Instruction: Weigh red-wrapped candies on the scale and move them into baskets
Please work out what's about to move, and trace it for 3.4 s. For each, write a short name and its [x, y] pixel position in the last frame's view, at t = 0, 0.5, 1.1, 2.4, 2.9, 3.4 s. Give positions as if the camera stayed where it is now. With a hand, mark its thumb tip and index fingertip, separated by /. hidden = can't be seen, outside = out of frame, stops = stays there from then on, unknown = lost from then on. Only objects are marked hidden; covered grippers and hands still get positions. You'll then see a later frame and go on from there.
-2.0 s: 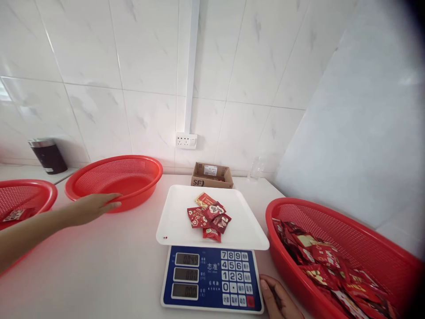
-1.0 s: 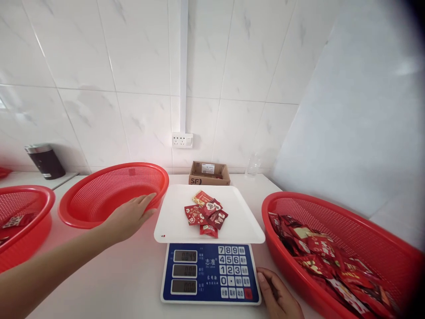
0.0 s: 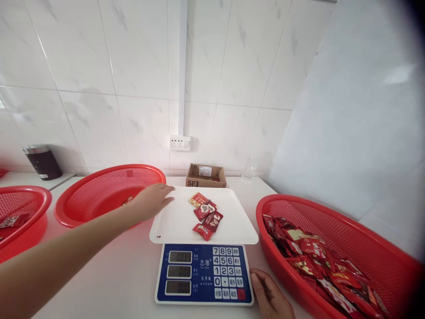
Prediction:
red candy packet with white lettering: [205, 209] [206, 207] hidden [131, 200] stops
dark red candy packet: [213, 221] [213, 221] [225, 218] [132, 209] stops
orange and red candy packet: [198, 200] [198, 200] [198, 200] [206, 200] [169, 196] [135, 191]
small red candy: [203, 231] [203, 231] [203, 231] [203, 231] [203, 231] [198, 223]
left hand: [173, 196]/[175, 191] [204, 213]/[205, 202] [226, 227]/[226, 212] [206, 205]/[209, 195] [158, 180]/[160, 175] [194, 221]/[200, 223]

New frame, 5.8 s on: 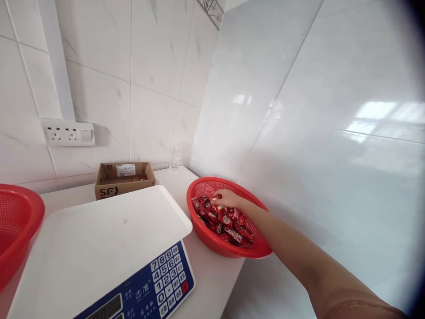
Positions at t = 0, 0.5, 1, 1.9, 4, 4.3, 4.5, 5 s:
large red cartoon snack packet: [216, 198] [218, 192] [125, 217] [124, 231] stops
red candy packet with cream print: hidden hidden hidden [168, 205] [150, 221] stops
red packet with round white logo: hidden hidden hidden hidden hidden [214, 206] [210, 194] [155, 235]
right hand: [211, 203]/[214, 202] [208, 181]/[214, 187] [134, 203]/[136, 198] [141, 202]/[135, 194] [215, 228]/[206, 214] [215, 215]/[210, 209] [209, 195]/[207, 193] [151, 213]/[150, 202]

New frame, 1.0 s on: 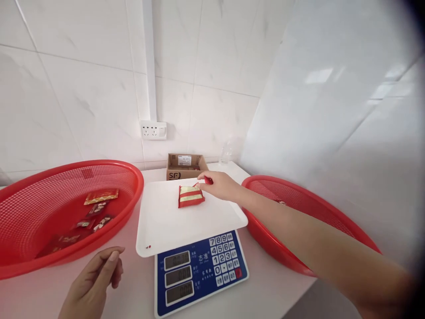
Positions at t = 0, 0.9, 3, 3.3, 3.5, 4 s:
large red cartoon snack packet: [191, 195] [188, 206] stops
red candy packet with cream print: hidden [221, 194] [205, 204] stops
red packet with round white logo: hidden hidden hidden [273, 205] [270, 191] [214, 216]
right hand: [198, 185]/[198, 182] [202, 185]/[196, 179] [274, 229]/[262, 212] [275, 215]/[267, 208] [270, 192]/[266, 190] [211, 196]/[209, 187]

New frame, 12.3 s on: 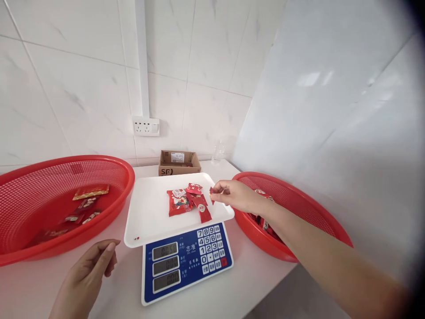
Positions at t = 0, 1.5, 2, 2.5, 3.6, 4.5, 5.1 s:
small red candy with white label: [215, 191] [186, 221] [186, 221] [186, 221] [188, 227] [187, 199] [187, 187]
slim red candy packet: hidden [267, 277] [254, 258] [253, 264] [256, 270] stops
right hand: [210, 196]/[213, 197] [261, 246]/[254, 268] [249, 234]/[246, 251] [247, 244]/[247, 261] stops

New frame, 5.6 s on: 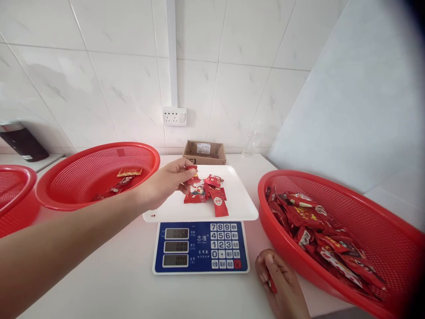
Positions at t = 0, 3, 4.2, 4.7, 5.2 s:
red plastic basket: [98, 175] [88, 186] hidden hidden [102, 173]
small red candy with white label: [191, 168] hidden hidden hidden [252, 257]
left hand: [197, 169]/[195, 174] [60, 163]/[54, 154] unknown

